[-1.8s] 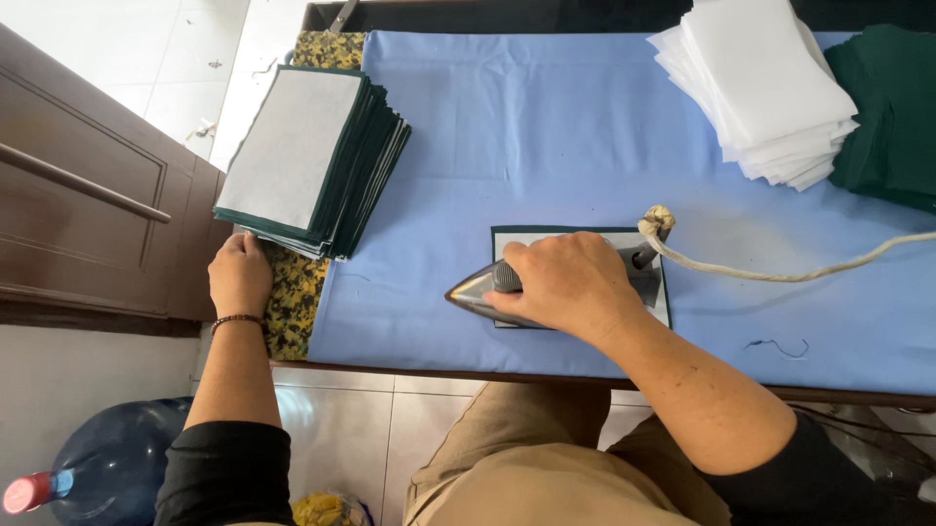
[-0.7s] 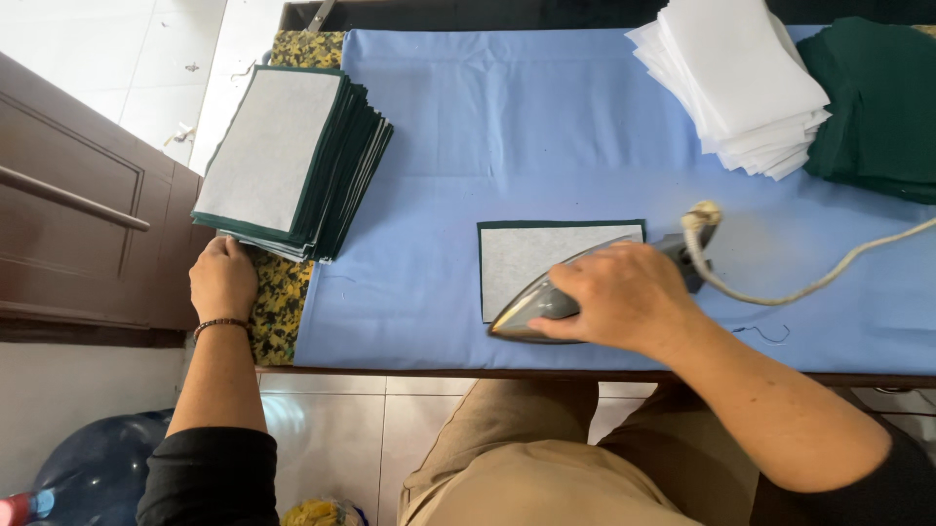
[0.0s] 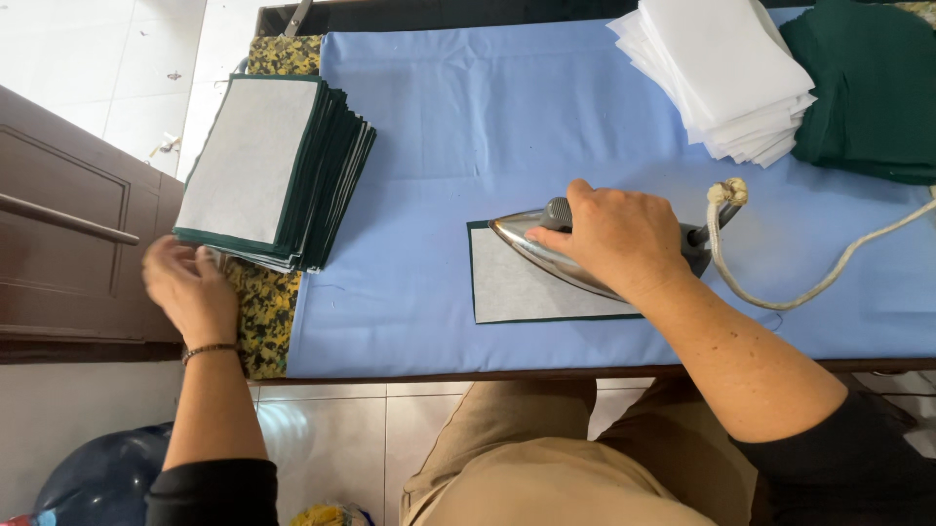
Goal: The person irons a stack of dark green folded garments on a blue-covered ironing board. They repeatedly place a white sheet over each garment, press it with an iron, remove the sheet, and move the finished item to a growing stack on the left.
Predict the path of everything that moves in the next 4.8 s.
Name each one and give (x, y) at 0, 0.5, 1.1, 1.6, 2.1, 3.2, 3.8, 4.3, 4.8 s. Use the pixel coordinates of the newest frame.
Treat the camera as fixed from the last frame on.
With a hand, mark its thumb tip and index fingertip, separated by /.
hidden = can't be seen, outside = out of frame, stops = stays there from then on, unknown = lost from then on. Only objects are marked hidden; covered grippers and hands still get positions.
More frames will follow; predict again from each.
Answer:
gray and chrome clothes iron: (605, 251) (602, 250) (632, 235) (665, 277) (606, 291) (554, 268) (595, 236) (691, 235) (795, 259)
green fabric piece with white backing: (556, 269) (556, 269) (556, 269) (556, 269) (556, 269) (556, 269) (591, 235) (596, 241) (621, 252)
left hand: (199, 260)/(180, 250) (483, 270)/(465, 220) (491, 279)/(455, 217) (477, 270)/(454, 220) (427, 251)/(401, 211) (424, 251)/(390, 213) (505, 292)/(513, 259) (526, 276)/(519, 258) (586, 262)/(583, 206)
right hand: (529, 236)/(593, 223) (534, 234)/(584, 225) (561, 219)/(613, 209) (595, 277)/(640, 261) (538, 305)/(584, 285) (478, 267)/(526, 254) (528, 215)/(575, 210) (626, 196)/(680, 199) (731, 207)/(790, 212)

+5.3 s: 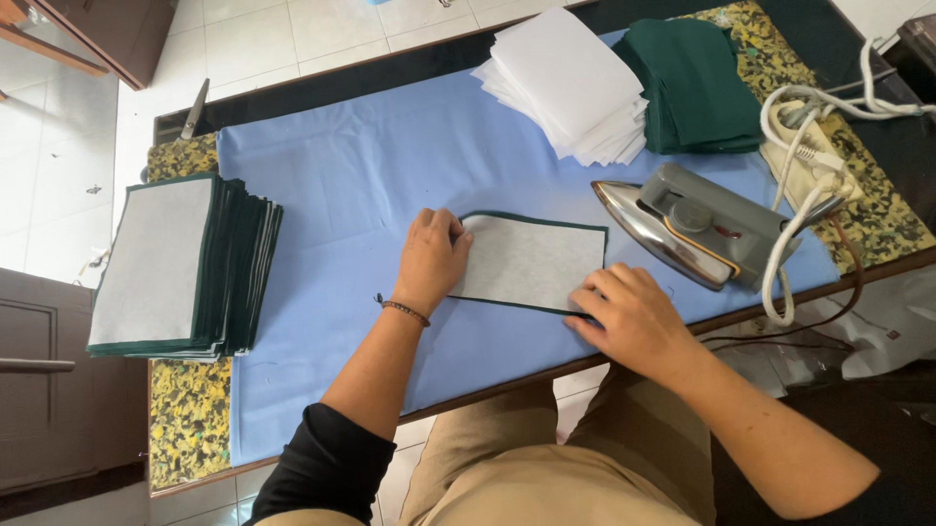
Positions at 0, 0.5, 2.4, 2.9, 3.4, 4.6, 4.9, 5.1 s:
green fabric piece with white backing: (528, 263) (486, 292) stops
dark green fabric piece: hidden hidden (685, 79) (689, 78) (692, 73) (612, 320) (544, 349) (503, 340)
left hand: (467, 240)/(455, 234) (417, 291)/(407, 270) (375, 336)/(369, 328) unknown
right hand: (575, 315)/(579, 299) (595, 257)/(600, 269) (702, 133)/(711, 130) (698, 136)/(708, 120) (711, 116)/(709, 108) (678, 237)/(654, 215) (639, 309)/(622, 295) (574, 274)/(570, 263)

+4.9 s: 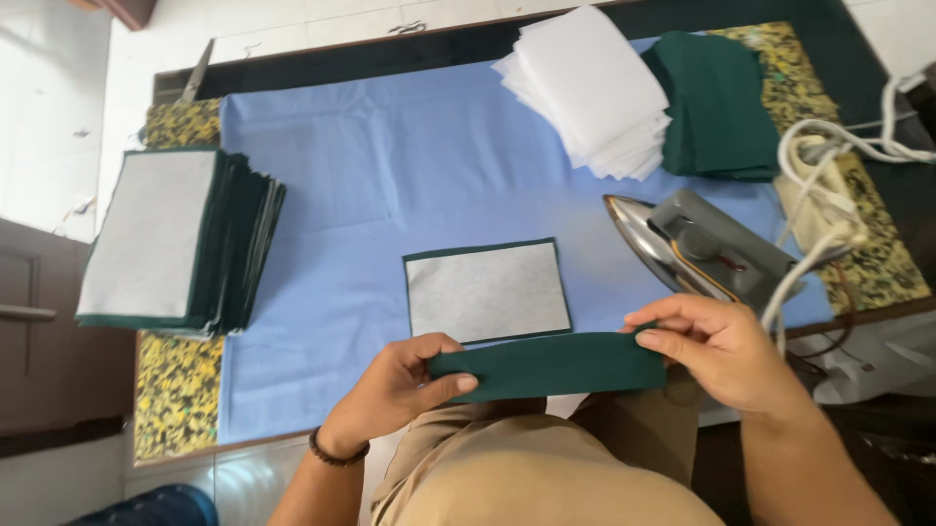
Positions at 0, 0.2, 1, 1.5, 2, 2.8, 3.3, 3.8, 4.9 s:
dark green fabric piece: (547, 365) (503, 348) (485, 291) stops
white interfacing sheet: hidden hidden hidden (590, 81) (582, 83) (473, 265) (444, 271) (456, 278) (490, 281)
white interfacing sheet: hidden hidden hidden hidden (585, 83) (484, 252) (515, 238) (588, 92) (588, 92)
left hand: (475, 377)/(460, 377) (437, 325)/(425, 323) (412, 266)/(402, 269) (403, 286)/(384, 261) (391, 307)/(380, 285) (412, 271)/(385, 246) (392, 288)/(374, 274) (415, 328)/(409, 296) (424, 293)/(382, 239)
right hand: (644, 333)/(628, 316) (581, 287)/(578, 276) (548, 241)/(549, 236) (574, 142)/(589, 121) (623, 129)/(608, 129) (522, 289)/(512, 289) (572, 222)/(559, 224) (668, 10)/(646, 6) (547, 274)/(587, 213)

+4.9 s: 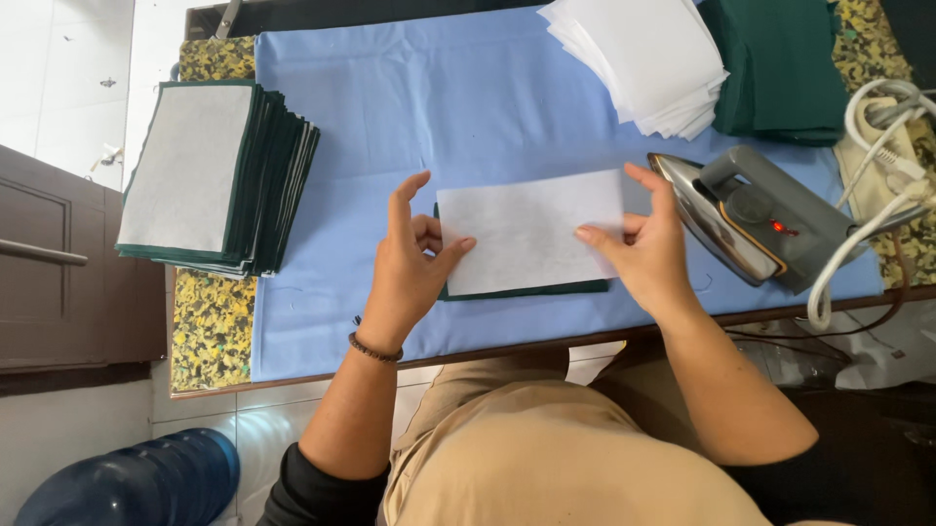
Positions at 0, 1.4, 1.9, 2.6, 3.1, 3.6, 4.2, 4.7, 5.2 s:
gray and chrome clothes iron: (749, 218) (749, 218) (749, 213) (579, 217) (581, 217) (576, 222) (508, 245) (500, 266) (503, 266)
left hand: (462, 242)/(422, 184) (454, 252)/(431, 222) (455, 255)/(448, 238) (458, 262)/(445, 245) (452, 273)/(439, 252) (446, 274)/(429, 244) (428, 271)/(397, 227) (363, 276)/(301, 261) (353, 281)/(300, 266)
right hand: (586, 232)/(633, 169) (568, 243)/(575, 234) (707, 164)/(753, 141) (522, 198)/(552, 184) (527, 207)/(559, 184) (519, 204)/(558, 192) (452, 245)/(475, 222) (443, 283)/(467, 260) (442, 282)/(474, 253)

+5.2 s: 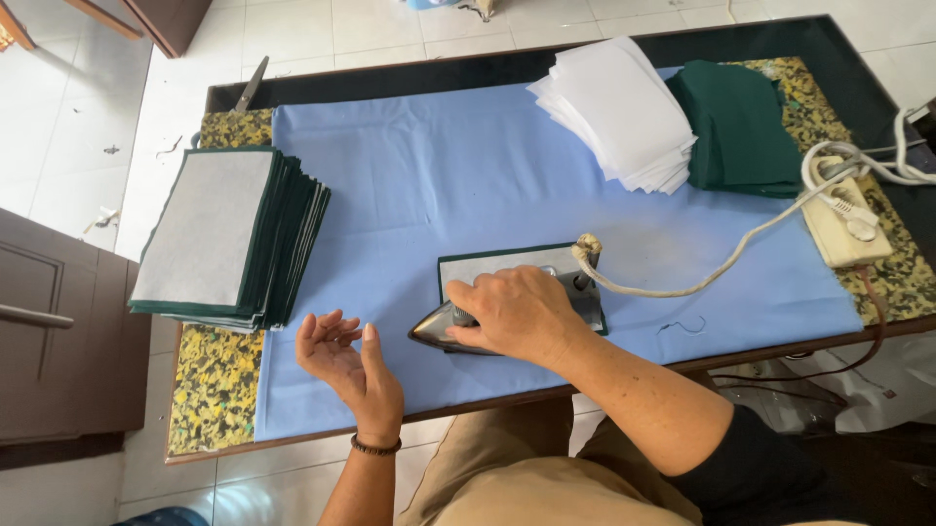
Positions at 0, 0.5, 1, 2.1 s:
gray and chrome clothes iron: (509, 314) (509, 313) (507, 312) (528, 309)
right hand: (449, 332)/(480, 302) (444, 334)/(483, 301) (447, 327)/(486, 305) (475, 332)/(515, 303)

